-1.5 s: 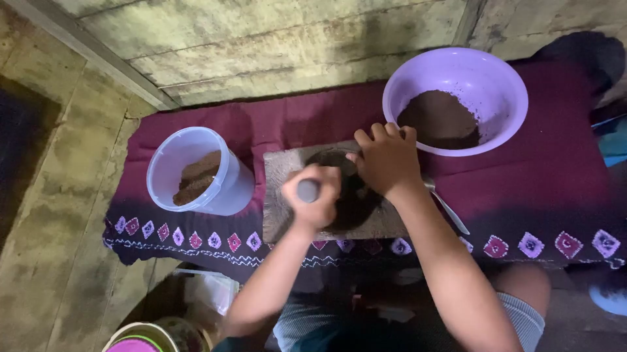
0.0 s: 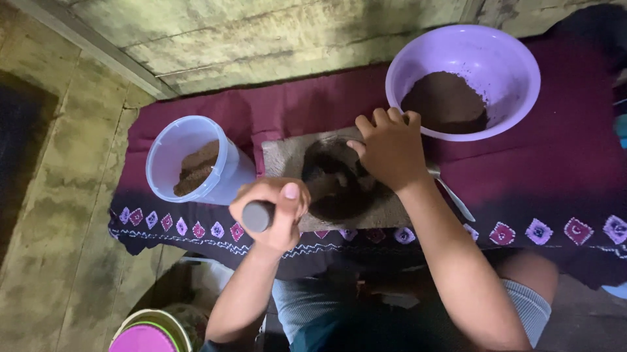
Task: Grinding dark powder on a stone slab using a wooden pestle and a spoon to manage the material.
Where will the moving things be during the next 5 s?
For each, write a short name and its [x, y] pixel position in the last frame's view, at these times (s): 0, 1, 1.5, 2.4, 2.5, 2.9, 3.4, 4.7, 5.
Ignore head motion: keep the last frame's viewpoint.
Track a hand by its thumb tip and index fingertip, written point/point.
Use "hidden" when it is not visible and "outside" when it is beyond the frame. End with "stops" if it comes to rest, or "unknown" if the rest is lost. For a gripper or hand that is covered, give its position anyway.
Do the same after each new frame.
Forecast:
dark wooden pestle: [282, 203] [306, 183] [305, 186] [300, 190] [308, 188] [319, 182] [312, 171] [317, 181] [287, 197]
left hand: [298, 180]/[300, 214] [325, 161]/[316, 190] [318, 159]/[319, 190] [314, 164]/[312, 199] [322, 160]/[320, 192] [332, 159]/[329, 188] [324, 150]/[321, 177] [331, 155]/[328, 188] [306, 173]/[307, 206]

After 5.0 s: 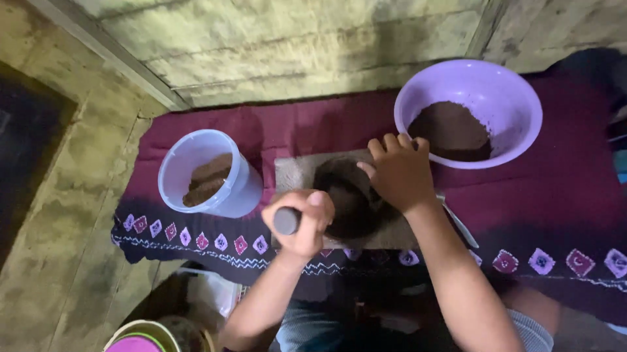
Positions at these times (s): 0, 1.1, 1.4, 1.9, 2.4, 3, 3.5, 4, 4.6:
dark wooden pestle: [304, 214] [293, 232] [317, 212] [302, 219] [327, 195] [303, 221] [322, 205] [321, 200] [339, 192]
left hand: [323, 192]/[322, 223] [288, 226]/[286, 260] [331, 194]/[325, 219] [302, 206]/[306, 238] [343, 173]/[333, 201] [293, 215]/[290, 254] [339, 183]/[335, 212] [334, 176]/[331, 207] [362, 169]/[353, 183]

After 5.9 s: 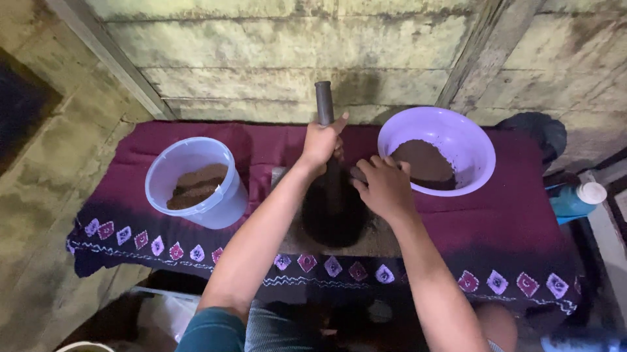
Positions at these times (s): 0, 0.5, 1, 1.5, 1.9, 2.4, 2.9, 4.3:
metal spoon: hidden hidden hidden hidden [417, 190] [335, 157] [347, 135] [311, 154]
left hand: [345, 116]/[340, 135] [347, 121]/[343, 134] [345, 129]/[345, 137] [344, 127]/[343, 130] [341, 124]/[334, 126] stops
right hand: [357, 181]/[360, 166] [360, 177]/[360, 161] [367, 161]/[368, 149] [415, 232]/[424, 227] [440, 209]/[441, 207] [357, 174]/[348, 170] [368, 166]/[355, 156] [346, 170]/[334, 170]

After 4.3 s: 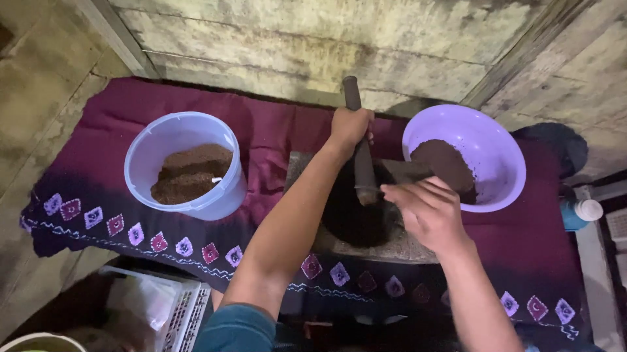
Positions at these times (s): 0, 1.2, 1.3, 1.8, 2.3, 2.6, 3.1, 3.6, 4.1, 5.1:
metal spoon: [386, 189] [385, 201] [387, 198] [384, 205] [389, 197] [387, 200] [387, 201] [388, 203] [389, 194] [381, 200]
right hand: [394, 191]/[380, 189] [398, 198]/[387, 209] [400, 196]/[387, 207] [391, 199]/[387, 215] [398, 192]/[393, 208] [397, 193]/[392, 212] [397, 196]/[396, 214] [397, 201]/[389, 212] [387, 201]/[387, 203] [400, 203]/[380, 201]

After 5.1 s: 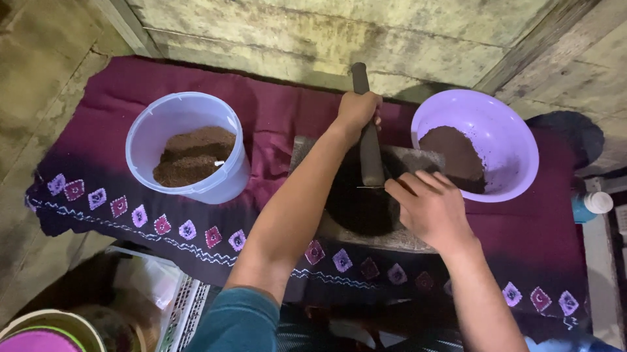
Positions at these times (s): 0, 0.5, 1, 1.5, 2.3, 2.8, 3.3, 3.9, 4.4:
left hand: [378, 104]/[381, 111] [379, 104]/[380, 111] [380, 82]/[359, 96] [371, 80]/[366, 94] [368, 86]/[368, 99] [368, 86]/[367, 97] [371, 89]/[374, 98] [389, 90]/[383, 97] [382, 97]/[376, 105]

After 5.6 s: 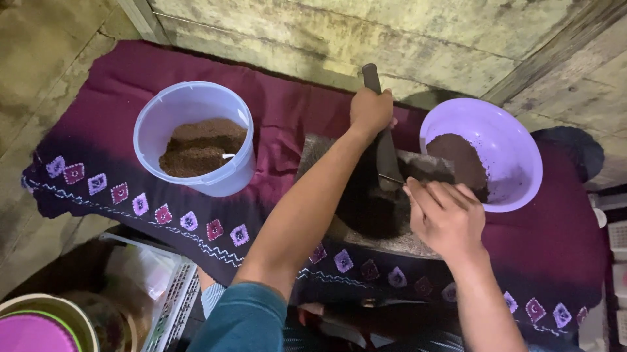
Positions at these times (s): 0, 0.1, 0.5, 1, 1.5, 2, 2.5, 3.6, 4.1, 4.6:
metal spoon: [405, 184] [404, 183] [402, 187] [410, 202] [407, 206] [401, 208] [410, 190] [403, 195] [401, 195] [393, 212]
left hand: [395, 94]/[391, 108] [391, 97]/[391, 110] [386, 101]/[389, 112] [383, 92]/[378, 97] [383, 93]/[380, 100] [382, 94]/[384, 106] [386, 98]/[388, 111] [401, 96]/[395, 107] [401, 102]/[379, 95] [410, 91]/[384, 94]
right hand: [417, 190]/[409, 190] [416, 189]/[408, 189] [417, 198]/[407, 197] [418, 215]/[420, 204] [414, 217]/[419, 219] [407, 217]/[407, 211] [410, 195]/[419, 202] [421, 197]/[405, 195] [411, 194]/[398, 198] [398, 209]/[392, 214]

